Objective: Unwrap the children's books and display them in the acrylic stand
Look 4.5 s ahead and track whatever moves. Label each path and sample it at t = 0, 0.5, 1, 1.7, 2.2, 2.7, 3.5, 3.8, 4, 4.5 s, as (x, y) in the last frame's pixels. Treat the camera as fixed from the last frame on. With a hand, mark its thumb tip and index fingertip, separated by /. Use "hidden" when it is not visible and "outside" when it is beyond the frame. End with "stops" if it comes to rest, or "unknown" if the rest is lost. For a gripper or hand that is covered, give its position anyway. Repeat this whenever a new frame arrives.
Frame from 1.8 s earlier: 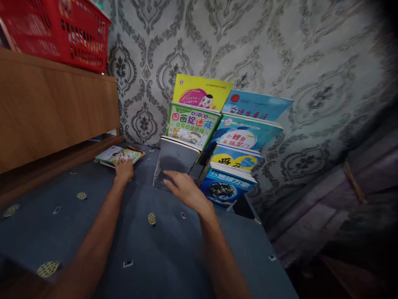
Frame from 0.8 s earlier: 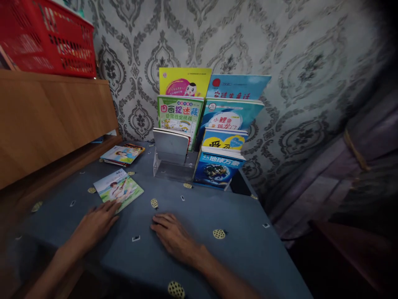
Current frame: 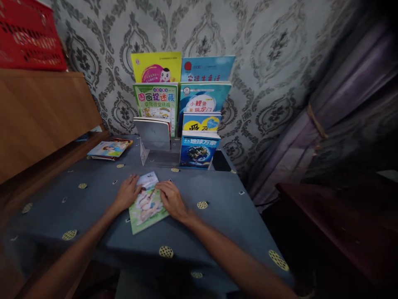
book with boy playing guitar on green cover: (147, 203) (170, 210) (171, 210) (171, 209) (171, 207) (170, 208) (162, 199) (161, 199) (161, 199) (164, 200)
left hand: (139, 185)/(139, 177) (154, 179)/(159, 173) (153, 180)/(158, 175) (156, 183)/(160, 180) (156, 183)/(160, 180) (157, 184)/(161, 182) (181, 190)/(176, 181) (183, 190)/(179, 181) (183, 187)/(180, 182) (180, 183)/(177, 184)
right hand: (160, 190)/(151, 188) (157, 193)/(150, 187) (153, 200)/(155, 185) (179, 207)/(176, 192) (149, 267)/(143, 238) (190, 246)/(179, 227) (193, 181)/(188, 174) stops

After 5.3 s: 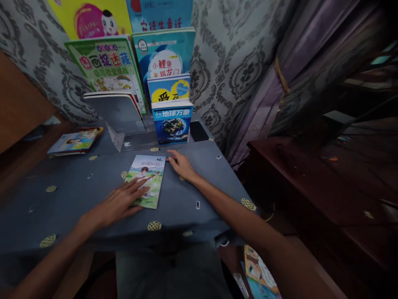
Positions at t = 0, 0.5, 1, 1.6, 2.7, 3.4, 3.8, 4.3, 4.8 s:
book with boy playing guitar on green cover: (145, 180) (146, 176) (145, 177) (144, 177) (147, 177) (129, 165) (126, 148) stops
left hand: (139, 206)/(150, 190) (151, 198)/(156, 189) (149, 196)/(155, 188) (143, 187)/(147, 179) (141, 167)/(140, 163) (119, 159)/(123, 150) (113, 143)/(116, 136) (117, 160)/(123, 153) (120, 160)/(124, 153)
right hand: (169, 159)/(164, 152) (165, 161)/(160, 156) (169, 179)/(163, 173) (157, 195)/(153, 194) (148, 164)/(152, 154) (142, 161)/(141, 159) (139, 145)/(139, 147) (142, 156)/(139, 148) (143, 157)/(139, 149)

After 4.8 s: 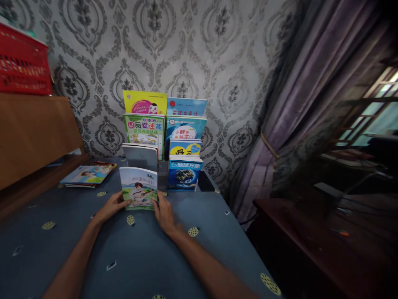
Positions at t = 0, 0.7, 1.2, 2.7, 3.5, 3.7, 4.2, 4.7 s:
book with boy playing guitar on green cover: (139, 189) (141, 188) (142, 184) (145, 138) (144, 148) (144, 152) (145, 155) (144, 156)
left hand: (133, 201)/(136, 193) (135, 198)/(137, 192) (136, 197)/(137, 187) (135, 152)/(134, 148) (134, 160)/(131, 160) (134, 163)/(130, 160) (135, 161)/(129, 156) (134, 157)/(130, 155)
right hand: (154, 200)/(151, 192) (155, 201)/(153, 189) (155, 195)/(153, 187) (154, 151)/(154, 147) (156, 159)/(155, 156) (156, 162)/(154, 159) (156, 168)/(157, 158) (154, 167)/(157, 158)

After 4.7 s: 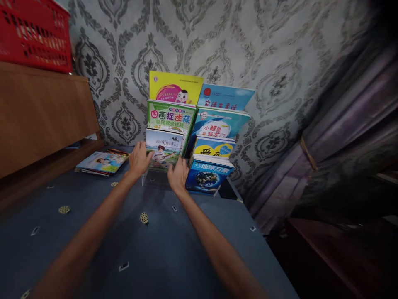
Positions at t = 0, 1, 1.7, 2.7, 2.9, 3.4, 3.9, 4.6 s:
book with girl in blue dress on cover: (102, 162) (102, 162) (102, 162) (104, 162) (104, 167) (113, 198) (114, 202) (156, 234)
left hand: (152, 151)/(147, 147) (152, 152)/(148, 148) (151, 153)/(147, 149) (109, 172)/(108, 167) (108, 181)/(110, 173) (99, 223)/(109, 205) (104, 198)/(98, 188) (140, 226)/(139, 204)
right hand: (172, 164)/(177, 155) (173, 164)/(177, 155) (169, 177)/(174, 162) (163, 208)/(156, 199) (163, 208)/(157, 199) (163, 208)/(156, 201) (163, 208)/(156, 202) (185, 211)/(179, 204)

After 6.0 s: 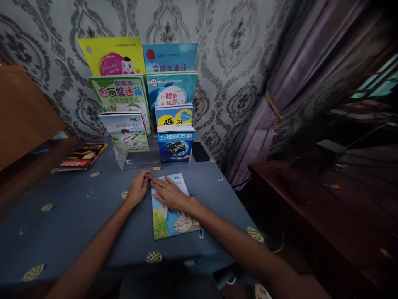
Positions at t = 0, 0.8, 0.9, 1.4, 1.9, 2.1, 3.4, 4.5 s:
book with girl in blue dress on cover: (173, 205) (172, 204) (171, 204) (170, 205) (171, 205) (171, 204) (156, 196) (158, 196)
left hand: (147, 177)/(152, 172) (158, 185)/(160, 183) (158, 185)/(160, 182) (157, 186)/(160, 182) (157, 186)/(159, 183) (157, 186)/(160, 183) (178, 185)/(172, 179) (177, 181)/(172, 184)
right hand: (154, 195)/(148, 185) (176, 193)/(172, 181) (178, 198)/(173, 185) (192, 239)/(181, 221) (158, 268)/(151, 242) (185, 254)/(177, 230) (183, 169)/(178, 164) (184, 167)/(180, 163)

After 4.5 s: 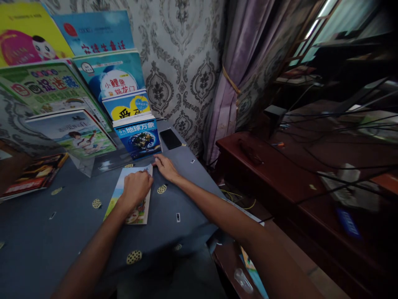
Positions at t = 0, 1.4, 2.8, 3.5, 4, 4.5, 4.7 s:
left hand: (148, 174)/(145, 179) (140, 217)/(143, 200) (145, 210)/(147, 200) (137, 208)/(142, 200) (120, 183)/(120, 176) (119, 180)/(121, 174) (119, 179)/(121, 171)
right hand: (155, 159)/(151, 156) (151, 166)/(145, 162) (146, 184)/(144, 190) (151, 203)/(152, 208) (134, 181)/(137, 169) (131, 196)/(132, 180) (131, 200)/(131, 183)

